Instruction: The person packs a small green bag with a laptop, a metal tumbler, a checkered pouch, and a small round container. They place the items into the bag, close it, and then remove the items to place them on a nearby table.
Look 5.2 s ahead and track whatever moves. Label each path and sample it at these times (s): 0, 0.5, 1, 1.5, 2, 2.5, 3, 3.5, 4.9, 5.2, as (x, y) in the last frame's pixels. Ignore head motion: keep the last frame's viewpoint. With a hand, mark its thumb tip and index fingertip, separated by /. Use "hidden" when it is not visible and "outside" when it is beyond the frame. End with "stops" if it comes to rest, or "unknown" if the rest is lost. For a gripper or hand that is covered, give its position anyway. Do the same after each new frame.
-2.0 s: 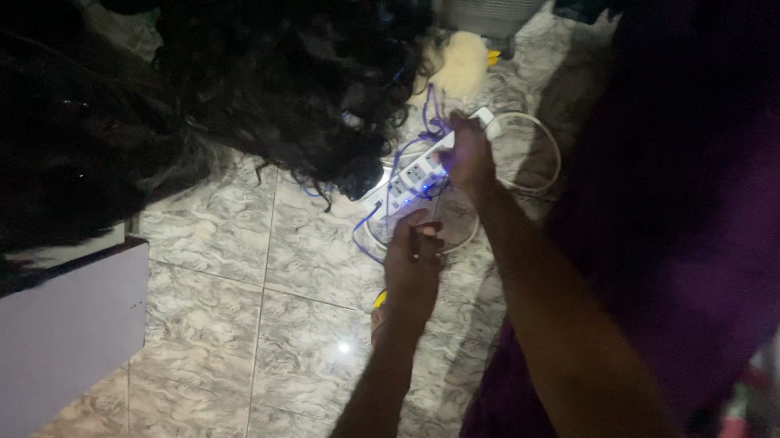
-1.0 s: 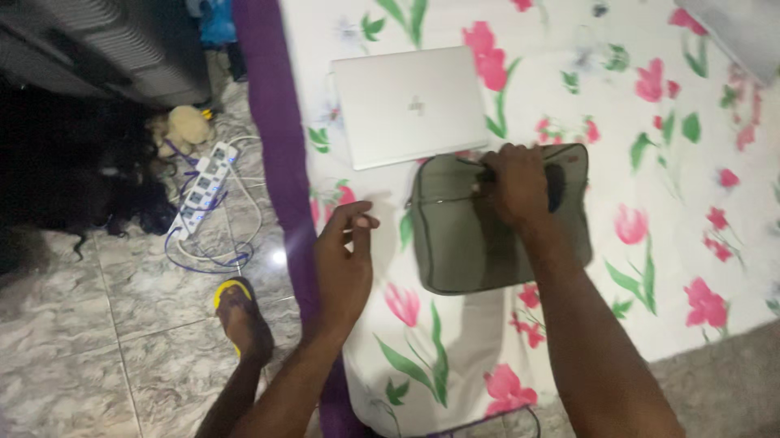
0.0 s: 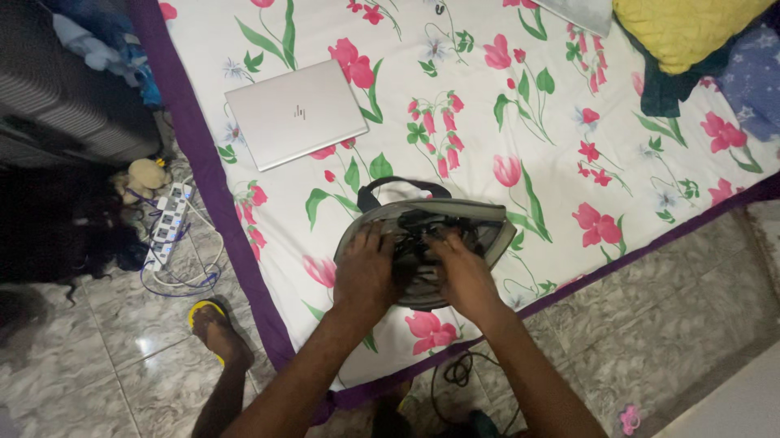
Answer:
green laptop bag: (424, 249) (422, 256) (406, 245) (397, 238) (383, 255) (352, 274) stops
black laptop charger with cable: (420, 240) (430, 242) (437, 243) (582, 229) (764, 98) outside outside (116, 200) (213, 224) (209, 220)
left hand: (400, 277)/(390, 232) (391, 291)/(383, 232) (376, 234)/(379, 211) (372, 239)/(374, 212) (433, 263)/(442, 205) (495, 266)/(496, 263) outside outside (143, 234)/(140, 228) (137, 234)/(140, 229)
right hand: (442, 273)/(427, 240) (415, 252)/(421, 235) (443, 258)/(439, 244) (603, 246)/(603, 215) outside outside (613, 28)/(577, 68) outside (202, 219)/(208, 220) (186, 225)/(187, 210)

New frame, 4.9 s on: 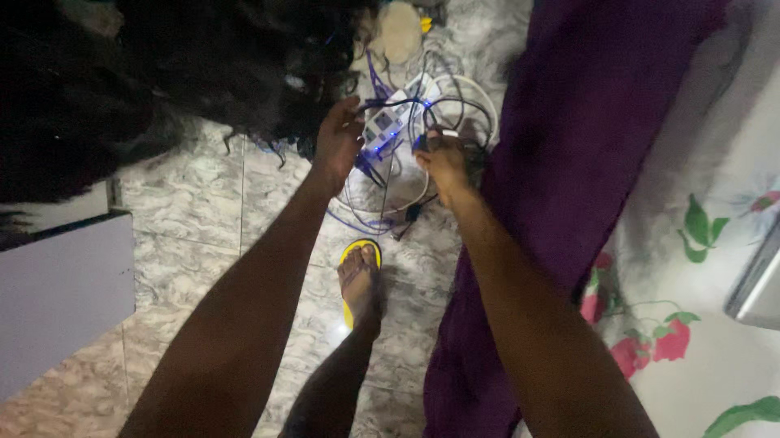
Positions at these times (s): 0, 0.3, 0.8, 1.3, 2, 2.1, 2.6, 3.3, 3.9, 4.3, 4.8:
left hand: (361, 121)/(360, 105) (363, 129)/(369, 120) outside/(578, 417) outside outside outside outside outside outside outside outside
right hand: (432, 134)/(431, 133) (436, 160)/(445, 129) outside outside outside outside outside outside outside outside outside

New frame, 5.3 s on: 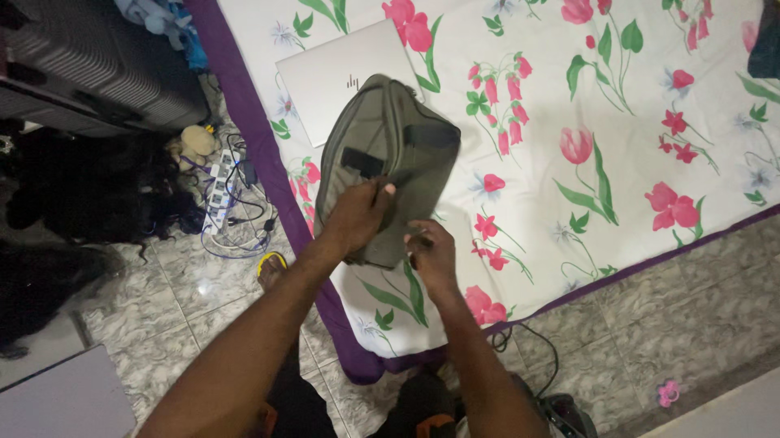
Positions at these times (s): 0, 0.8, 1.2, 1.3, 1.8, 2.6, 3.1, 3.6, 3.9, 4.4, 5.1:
green laptop bag: (388, 168) (391, 183) (395, 193) (395, 194) (396, 199) (429, 198) (432, 200) (435, 197) (437, 193) (433, 191) (418, 231)
bunch of keys: (418, 241) (401, 271) (430, 210) (434, 200) (434, 190) hidden hidden hidden hidden hidden hidden
left hand: (389, 188)/(384, 187) (384, 230)/(379, 223) (401, 241)/(394, 229) (404, 245)/(397, 231) (406, 248)/(390, 204) (375, 213)/(390, 176) (378, 206)/(380, 185) (381, 202)/(386, 186) (385, 205)/(387, 189) (383, 202)/(386, 184) (371, 199)/(376, 210)
right hand: (407, 240)/(410, 227) (389, 268)/(394, 259) (422, 213)/(425, 208) (425, 197)/(427, 192) (430, 194)/(419, 186) (461, 280)/(446, 265) (405, 226)/(397, 202) (384, 249)/(384, 217) (377, 241)/(385, 212) (376, 243)/(380, 213) (419, 195)/(421, 180)

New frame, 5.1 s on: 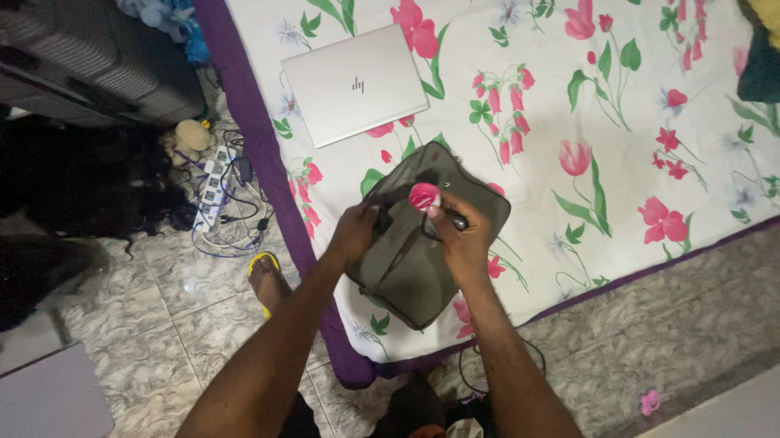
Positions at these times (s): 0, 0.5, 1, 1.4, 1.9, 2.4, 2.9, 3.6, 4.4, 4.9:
green laptop bag: (420, 241) (417, 227) (392, 222) stops
small round pink container: (424, 196) (439, 204) (328, 209) (190, 263) outside outside outside outside outside outside
black earbud case: (451, 220) (436, 242) (325, 261) (189, 325) (28, 369) outside outside outside outside outside
bunch of keys: hidden (427, 263) (320, 290) (225, 336) (87, 402) outside outside outside outside outside
left hand: (375, 208)/(379, 219) (353, 214)/(357, 204) (303, 208)/(324, 193) (137, 282)/(163, 262) outside outside outside outside outside outside
right hand: (431, 209)/(432, 194) (444, 216)/(437, 210) (316, 231)/(316, 222) (144, 300)/(150, 288) outside outside outside outside outside outside

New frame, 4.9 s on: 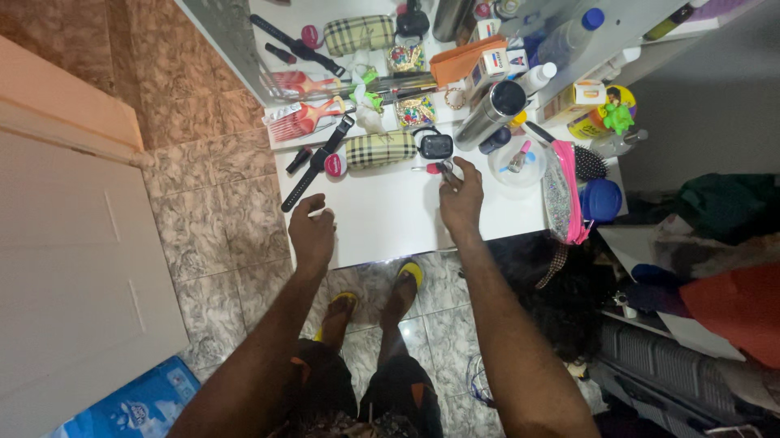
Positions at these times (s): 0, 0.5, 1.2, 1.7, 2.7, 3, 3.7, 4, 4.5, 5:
bunch of keys: (441, 172) (449, 191) (438, 200) (438, 200) hidden hidden hidden hidden hidden hidden
left hand: (329, 211)/(323, 198) (334, 231)/(330, 217) (356, 277)/(357, 263) (462, 366)/(473, 355) outside outside outside outside outside outside
right hand: (447, 186)/(456, 161) (451, 221)/(464, 195) (470, 344)/(488, 319) outside outside outside outside outside outside outside

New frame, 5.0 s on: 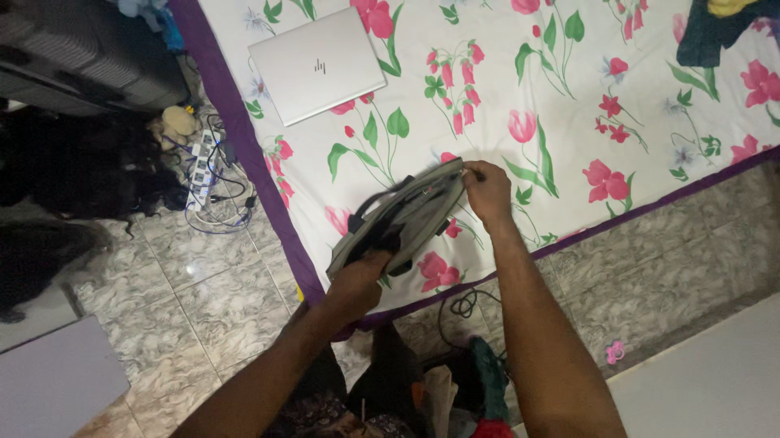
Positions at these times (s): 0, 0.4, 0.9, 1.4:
green laptop bag: (402, 219) (406, 216) (417, 256) (416, 251)
left hand: (371, 282)/(389, 259) (414, 245)/(415, 237) (465, 184)/(451, 184) (459, 164)/(446, 166)
right hand: (465, 173)/(465, 166) (469, 175)/(471, 176) (469, 186)/(472, 186) (444, 208)/(451, 205)

